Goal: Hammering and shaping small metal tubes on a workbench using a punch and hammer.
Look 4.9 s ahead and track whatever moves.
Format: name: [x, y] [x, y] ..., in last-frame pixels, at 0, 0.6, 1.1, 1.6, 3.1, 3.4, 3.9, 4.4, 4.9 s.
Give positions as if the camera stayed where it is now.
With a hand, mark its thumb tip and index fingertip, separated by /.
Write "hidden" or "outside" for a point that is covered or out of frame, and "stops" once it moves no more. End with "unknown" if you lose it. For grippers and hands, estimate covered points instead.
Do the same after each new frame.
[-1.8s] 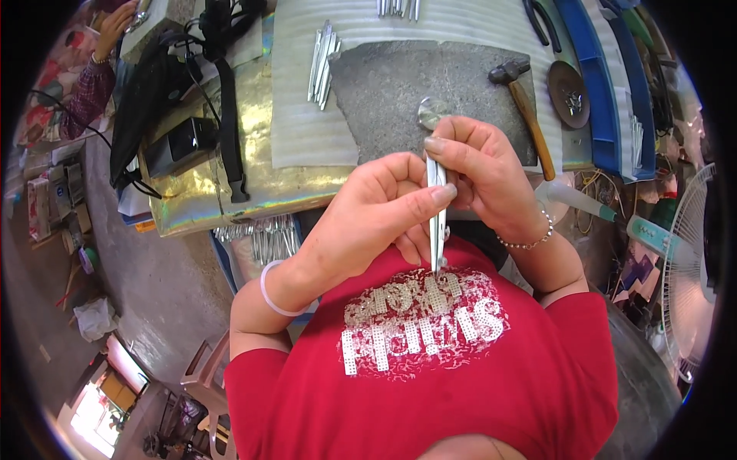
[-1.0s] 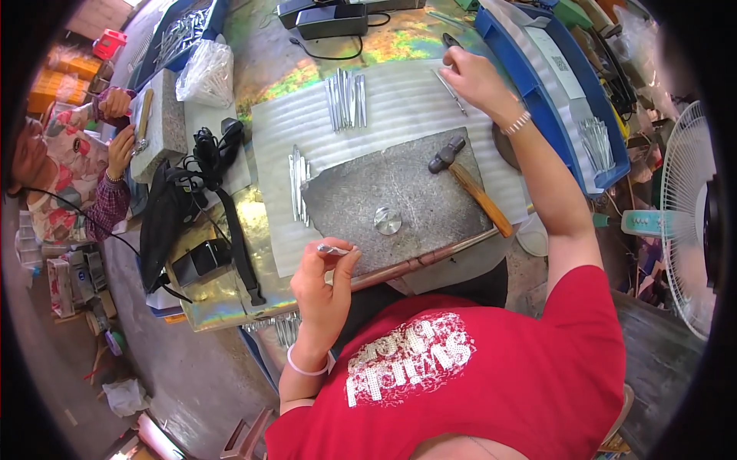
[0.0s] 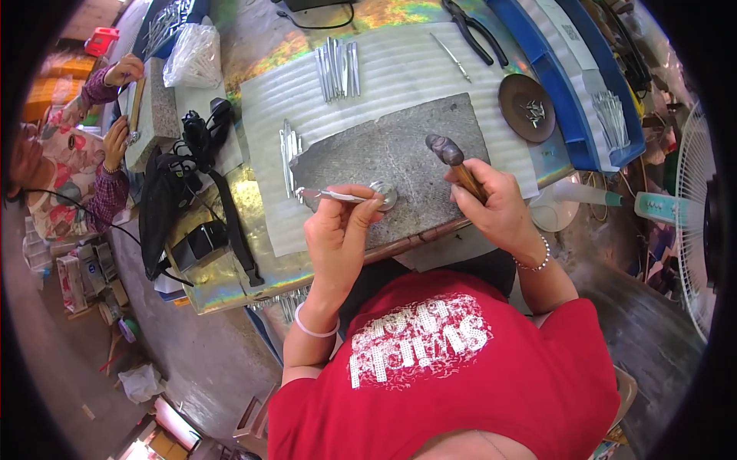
ball-peen hammer with wooden handle: [464, 176] [466, 180] [467, 180] [469, 183] [465, 242] [496, 248] [448, 148] [455, 150] [455, 150]
slim silver metal tweezers: [339, 197] [332, 197] [329, 196] [385, 229] [392, 211] [393, 215] [315, 215] [385, 244] [390, 279]
left hand: [375, 202]/[369, 194] [368, 200]/[364, 192] [367, 199]/[363, 193] [382, 212]/[385, 200] [386, 210]/[393, 202] [380, 212]/[389, 204] [325, 222]/[341, 213] [350, 243]/[363, 235] [393, 287]/[389, 280]
right hand: [459, 190]/[454, 179] [458, 192]/[454, 181] [457, 193]/[456, 182] [450, 194]/[450, 180] [483, 266]/[457, 214] [500, 267]/[481, 205] [461, 165]/[446, 130] [408, 223]/[405, 212] [383, 258]/[379, 254]

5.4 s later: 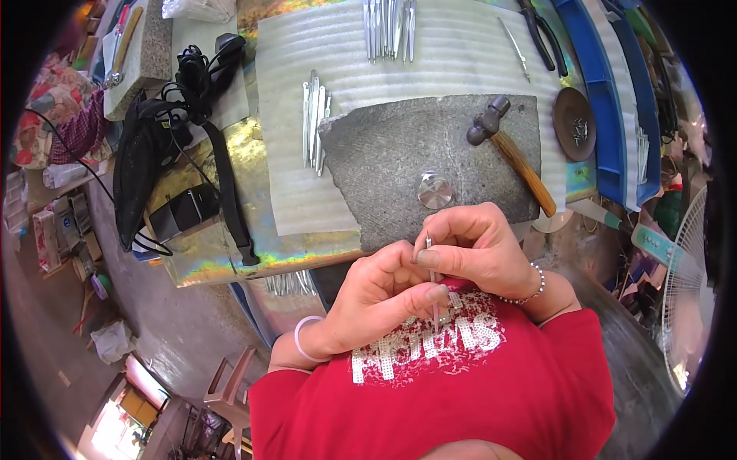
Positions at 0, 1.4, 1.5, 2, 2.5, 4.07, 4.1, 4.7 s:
slim silver metal tweezers: [433, 284] [439, 307] [442, 309] [452, 297] [361, 109] [355, 23] [353, 25] hidden
left hand: [434, 288]/[430, 276] [448, 315]/[433, 300] [450, 318]/[432, 303] [450, 307]/[445, 289] [332, 85]/[355, 81] [359, 17]/[346, 7] [358, 16]/[346, 7] [293, 111]/[289, 83]
right hand: [426, 259]/[420, 255] [440, 281]/[429, 286] [445, 287]/[431, 292] [464, 266]/[448, 269] [475, 217]/[480, 182] [474, 224]/[480, 215] [473, 223]/[480, 215] [480, 213]/[481, 209]

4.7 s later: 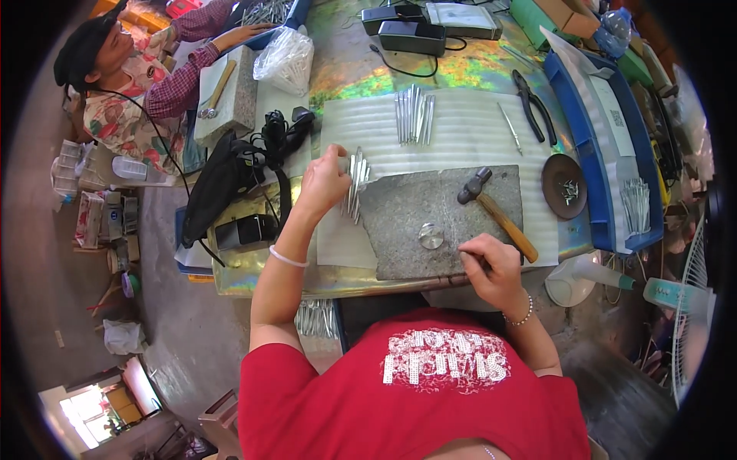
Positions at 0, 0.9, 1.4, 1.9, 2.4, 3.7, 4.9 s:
ball-peen hammer with wooden handle: [496, 214] [560, 218] [562, 178] [565, 177] [508, 242] [486, 261] [478, 254]
slim silver metal tweezers: [348, 178] [343, 234] [377, 252] [353, 256] [395, 259] [420, 259] [414, 265]
left hand: [342, 176]/[341, 154] [341, 233]/[327, 215] [383, 253]/[389, 243] [376, 255]/[379, 248] [417, 277]/[417, 256] [443, 278]/[447, 276] [429, 269]/[437, 271]
right hand: [466, 257]/[466, 252] [549, 218]/[552, 211] [561, 186]/[566, 182] [558, 189]/[561, 189] [486, 269]/[483, 248] [460, 271]/[458, 273] [451, 276]/[446, 261]

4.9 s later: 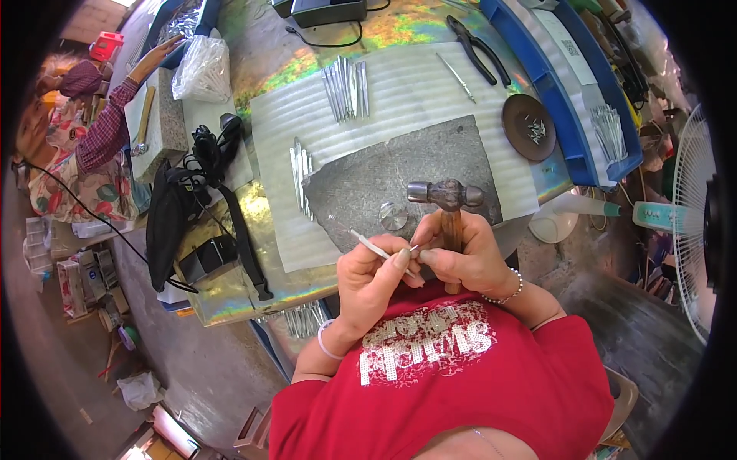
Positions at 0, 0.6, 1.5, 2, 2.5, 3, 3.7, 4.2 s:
ball-peen hammer with wooden handle: [451, 224] [448, 224] [448, 225] [453, 233] [455, 239] [441, 253] [427, 254] [427, 210]
slim silver metal tweezers: [382, 253] [381, 239] [388, 273] [406, 292] [359, 255] [365, 257] [359, 265] [325, 243]
tiny metal pin: [415, 247] [418, 248] [422, 249] [417, 257] [412, 264] [397, 272] hidden hidden
left hand: [400, 253]/[410, 253] [405, 252]/[416, 254] [413, 260]/[410, 256] [409, 268]/[410, 257] [376, 265]/[388, 253] [362, 260]/[378, 254] [361, 268]/[375, 263] [355, 244]/[355, 235]
right hand: [426, 256]/[417, 240] [426, 243]/[423, 241] [430, 244]/[418, 241] [426, 253]/[423, 250] [421, 257]/[422, 255] [402, 273]/[402, 265] [400, 286]/[409, 247] [411, 230]/[411, 191]

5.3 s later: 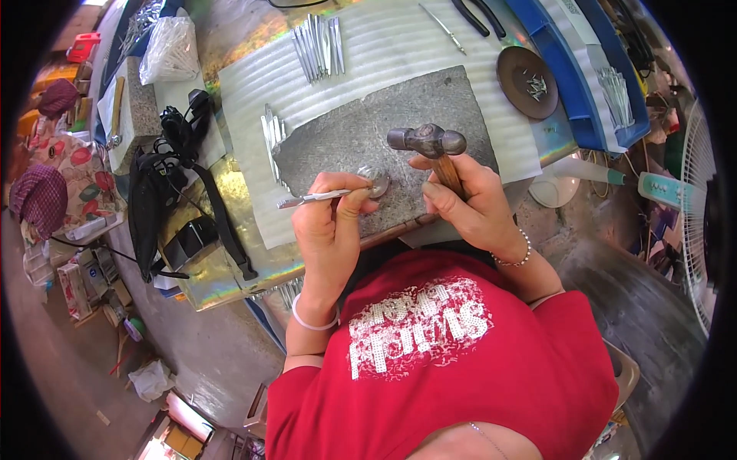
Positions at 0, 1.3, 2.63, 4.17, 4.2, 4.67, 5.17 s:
ball-peen hammer with wooden handle: [446, 172] [464, 190] [480, 249] [519, 227] [517, 217] [427, 146] [427, 146]
slim silver metal tweezers: [326, 195] [385, 212] [389, 197] [358, 191] [337, 188] [306, 210] [385, 231]
left hand: [364, 190]/[364, 185] [368, 205]/[380, 188] [379, 196]/[387, 191] [376, 199]/[375, 195] [376, 203]/[373, 197] [315, 212]/[333, 205] [355, 249]/[356, 239]
right hand: [427, 188]/[415, 158] [436, 218]/[429, 163] [489, 270]/[465, 219] [512, 245]/[492, 189] [517, 238]/[503, 181] [413, 203]/[400, 167] [408, 220]/[403, 211]

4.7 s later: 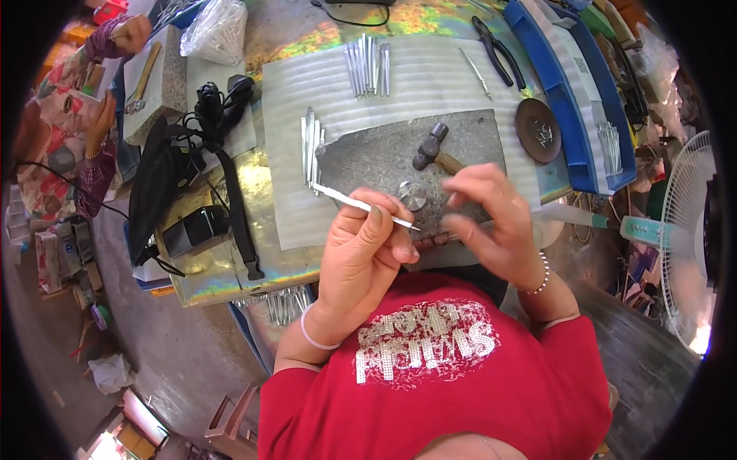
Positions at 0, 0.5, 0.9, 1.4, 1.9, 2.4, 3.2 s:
slim silver metal tweezers with fitted pin: [476, 72] [476, 72] [476, 72] [476, 72] [476, 72] [468, 117] [431, 257]
slim silver metal tweezers: [364, 207] [426, 239] [419, 278] [412, 277] [389, 240] [338, 282] [418, 268]
left hand: [374, 210]/[390, 207] [391, 254]/[395, 244] [416, 285]/[420, 267] [411, 276]/[418, 270] [357, 251]/[354, 246] [321, 273]/[322, 259] [412, 274]/[413, 262]
right hand: [450, 218]/[449, 184] [450, 230]/[449, 221] [421, 250]/[421, 249] [410, 246]/[408, 247] [446, 183]/[441, 178] [481, 59]/[481, 53] [434, 264]/[432, 257]

